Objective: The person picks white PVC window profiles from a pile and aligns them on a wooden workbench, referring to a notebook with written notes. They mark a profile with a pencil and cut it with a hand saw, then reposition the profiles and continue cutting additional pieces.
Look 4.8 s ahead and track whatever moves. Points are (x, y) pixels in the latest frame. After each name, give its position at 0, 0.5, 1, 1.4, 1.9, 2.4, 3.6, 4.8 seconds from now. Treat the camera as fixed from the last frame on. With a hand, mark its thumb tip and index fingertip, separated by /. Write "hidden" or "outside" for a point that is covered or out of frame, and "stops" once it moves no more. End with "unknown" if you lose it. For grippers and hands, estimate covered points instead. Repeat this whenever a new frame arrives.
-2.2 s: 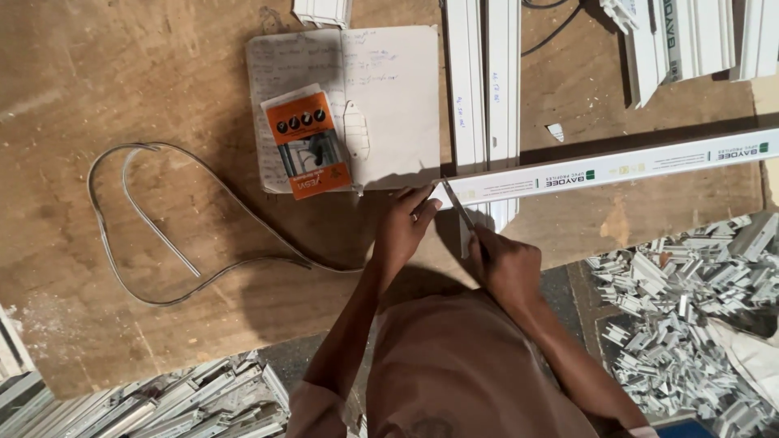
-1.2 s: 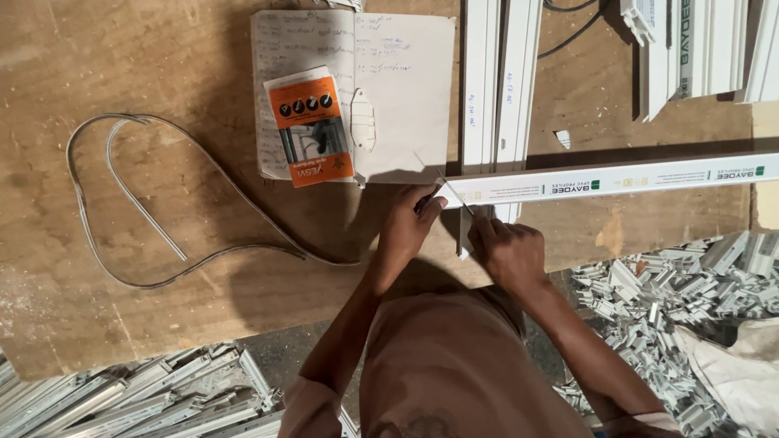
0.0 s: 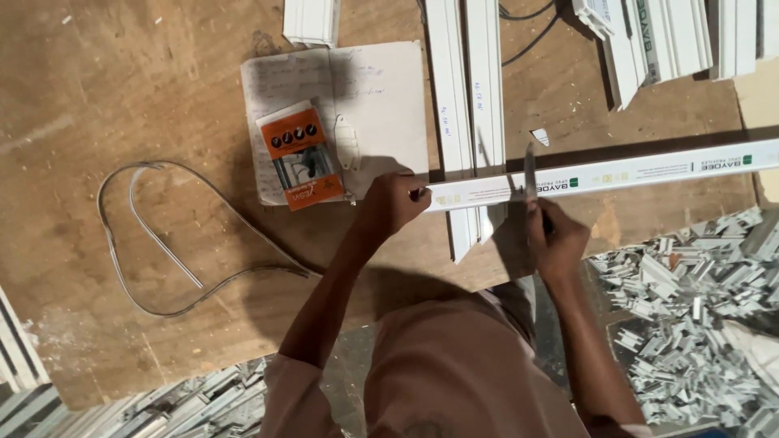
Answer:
steel knife: (532, 185) (536, 157) (538, 141) (544, 136) stops
left hand: (427, 195)/(419, 194) (424, 197)/(408, 201) (415, 189)/(417, 189) (413, 189)/(401, 187) (413, 193)/(396, 194) (410, 192)/(393, 194) (412, 194)/(405, 201) (416, 191)/(414, 190)
right hand: (533, 204)/(534, 195) (534, 172)/(532, 168) (536, 157)/(530, 158) (539, 150)/(532, 153) stops

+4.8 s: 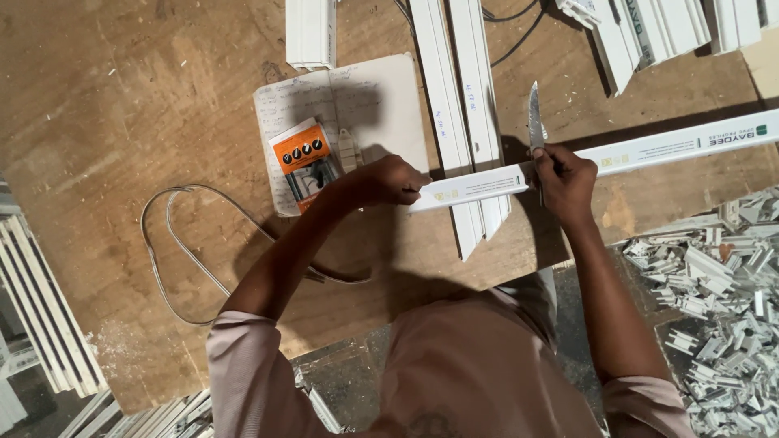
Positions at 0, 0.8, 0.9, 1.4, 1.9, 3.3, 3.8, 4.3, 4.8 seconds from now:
long white PVC profile with printed label: (607, 158) (607, 157) (608, 157) (610, 157) (610, 158) (630, 142) (621, 146) stops
left hand: (420, 193)/(419, 192) (416, 188)/(406, 193) (414, 187)/(407, 192) (413, 185)/(408, 189) (416, 187)/(410, 192) (396, 154)/(401, 158) (418, 175)/(418, 178) (426, 176)/(422, 175) (425, 179)/(421, 180)

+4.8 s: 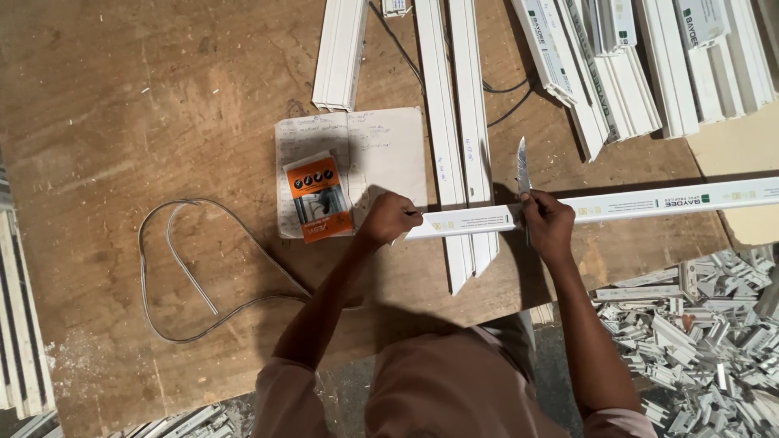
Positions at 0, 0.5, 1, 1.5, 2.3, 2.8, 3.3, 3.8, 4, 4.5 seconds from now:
long white PVC profile with printed label: (596, 208) (597, 209) (619, 204) (643, 198) (642, 199) (695, 211) (696, 234) (696, 234) (696, 234) hidden
steel knife: (523, 176) (523, 176) (522, 174) (520, 172) (516, 169) (519, 194) (521, 250) (509, 263) (415, 344) hidden
left hand: (423, 219)/(419, 220) (424, 217)/(417, 227) (424, 216)/(416, 219) (423, 207)/(418, 214) (424, 222)/(421, 188) (433, 232)/(417, 203) (424, 258)/(423, 249) (359, 343)/(361, 335) (316, 406)/(315, 393) outside
right hand: (519, 185)/(514, 186) (519, 185)/(514, 186) (519, 184)/(515, 184) (519, 182)/(515, 180) (513, 177)/(508, 178) (517, 201)/(508, 213) (519, 248)/(514, 263) (502, 264)/(492, 261) (410, 350)/(405, 346) outside

